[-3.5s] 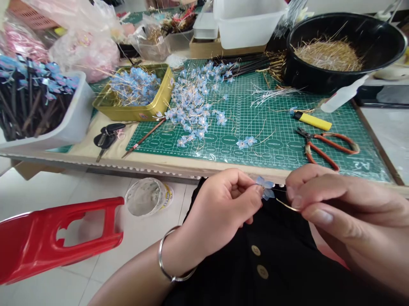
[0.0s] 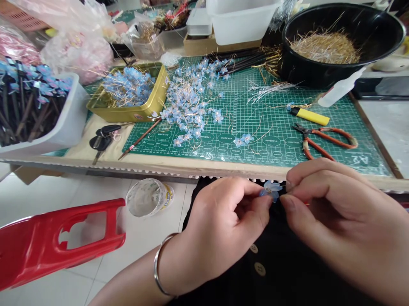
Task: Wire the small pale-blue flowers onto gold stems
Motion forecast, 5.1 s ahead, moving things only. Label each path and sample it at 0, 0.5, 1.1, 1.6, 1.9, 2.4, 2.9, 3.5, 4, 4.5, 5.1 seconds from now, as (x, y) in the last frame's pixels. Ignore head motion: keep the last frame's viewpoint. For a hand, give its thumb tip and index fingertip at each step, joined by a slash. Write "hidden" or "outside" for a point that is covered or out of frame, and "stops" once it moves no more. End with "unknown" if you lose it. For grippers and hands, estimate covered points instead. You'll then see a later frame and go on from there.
pale-blue flower sprig with gold stems: (272, 190) (274, 191) (270, 190) (278, 197) (275, 202) (273, 238) (266, 188) (262, 196) (255, 191) (255, 188) (266, 193)
left hand: (264, 197)/(263, 199) (265, 200)/(263, 200) (260, 195)/(263, 198) (273, 200)/(271, 203) (271, 204)/(271, 212) (261, 237)/(254, 246) (256, 178)/(251, 178) (259, 199)/(248, 207) (251, 191)/(239, 201) (252, 188)/(238, 198) (274, 199)/(261, 202)
right hand: (283, 192)/(291, 209) (284, 192)/(290, 208) (283, 200)/(281, 205) (277, 192)/(274, 198) (274, 183)/(273, 191) (265, 221)/(275, 235) (272, 186)/(278, 200) (282, 203)/(275, 216) (275, 203)/(278, 209) (296, 194)/(271, 188) (285, 195)/(295, 209)

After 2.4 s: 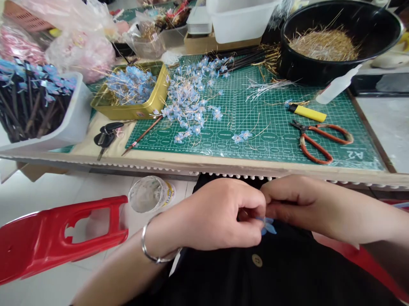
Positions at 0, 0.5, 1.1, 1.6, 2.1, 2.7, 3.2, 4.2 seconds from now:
pale-blue flower sprig with gold stems: (267, 225) (261, 180) (258, 188) (251, 183) (251, 180) (260, 184) (263, 185) (265, 187)
left hand: (256, 224)/(249, 231) (251, 170)/(247, 170) (255, 191)/(244, 198) (247, 183)/(236, 193) (248, 180)/(235, 189) (267, 189)/(256, 193) (263, 189)/(258, 198) (265, 193)/(259, 201)
right hand: (260, 211)/(269, 224) (266, 177)/(273, 191) (276, 194)/(270, 206) (268, 193)/(272, 199) (287, 184)/(265, 180) (277, 185)/(286, 197) (280, 188)/(282, 212) (278, 188)/(280, 207)

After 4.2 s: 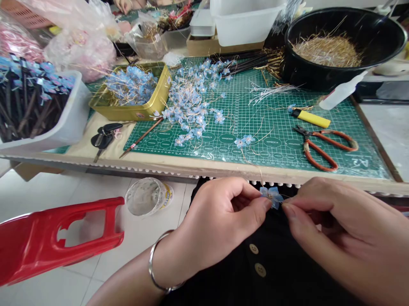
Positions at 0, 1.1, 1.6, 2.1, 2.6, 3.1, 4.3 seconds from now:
pale-blue flower sprig with gold stems: (272, 197) (274, 201) (269, 198) (264, 197) (269, 201) (266, 199) (266, 195)
left hand: (271, 203)/(265, 212) (263, 205)/(262, 216) (264, 202)/(260, 211) (260, 198)/(246, 206) (265, 206)/(253, 211) (266, 207)/(254, 211) (257, 202)/(254, 212)
right hand: (287, 200)/(289, 221) (288, 203)/(297, 228) (290, 209)/(288, 223) unknown

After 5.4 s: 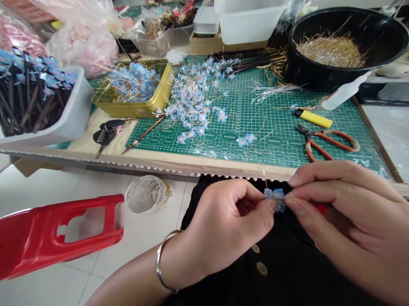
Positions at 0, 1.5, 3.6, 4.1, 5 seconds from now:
pale-blue flower sprig with gold stems: (275, 199) (272, 194) (318, 190) (116, 57) hidden
left hand: (278, 207)/(269, 216) (265, 198)/(262, 213) (266, 208)/(263, 209) (126, 75)/(130, 86) (186, 84)/(191, 89)
right hand: (297, 196)/(293, 205) (298, 204)/(293, 199) unknown

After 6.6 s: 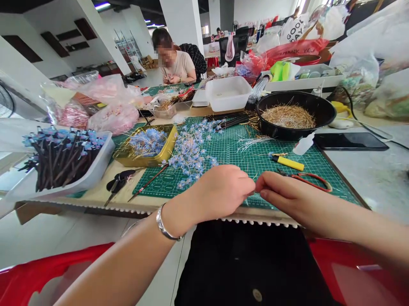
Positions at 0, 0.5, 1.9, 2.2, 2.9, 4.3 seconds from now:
small pale-blue wired flower: (232, 184) (232, 184) (272, 216) (267, 227) (265, 236) (247, 234)
left hand: (250, 190)/(244, 201) (230, 185)/(233, 186) (239, 196)/(251, 196) unknown
right hand: (257, 192)/(261, 198) (281, 201)/(286, 209) (266, 204)/(281, 213) (262, 223)/(270, 230) (258, 226)/(266, 234) (291, 246)/(314, 281)

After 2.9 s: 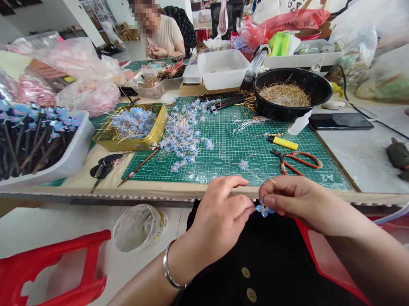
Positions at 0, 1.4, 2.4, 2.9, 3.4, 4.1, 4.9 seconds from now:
small pale-blue wired flower: (265, 208) (246, 208) (253, 216) (250, 210) (249, 209) (251, 207) (254, 217)
small pale-blue wired flower: hidden hidden hidden hidden (269, 215) (254, 202) (256, 216)
left hand: (250, 204)/(251, 209) (238, 210)/(248, 199) (244, 216)/(254, 204) (242, 208)/(251, 208) (241, 207)/(250, 204) (249, 214)/(254, 208) (254, 217)/(251, 217)
right hand: (258, 200)/(264, 207) (289, 216)/(307, 243) (269, 211)/(275, 227) (270, 208)/(255, 199) (264, 211)/(263, 215) (249, 202)/(255, 206) (253, 213)/(258, 216)

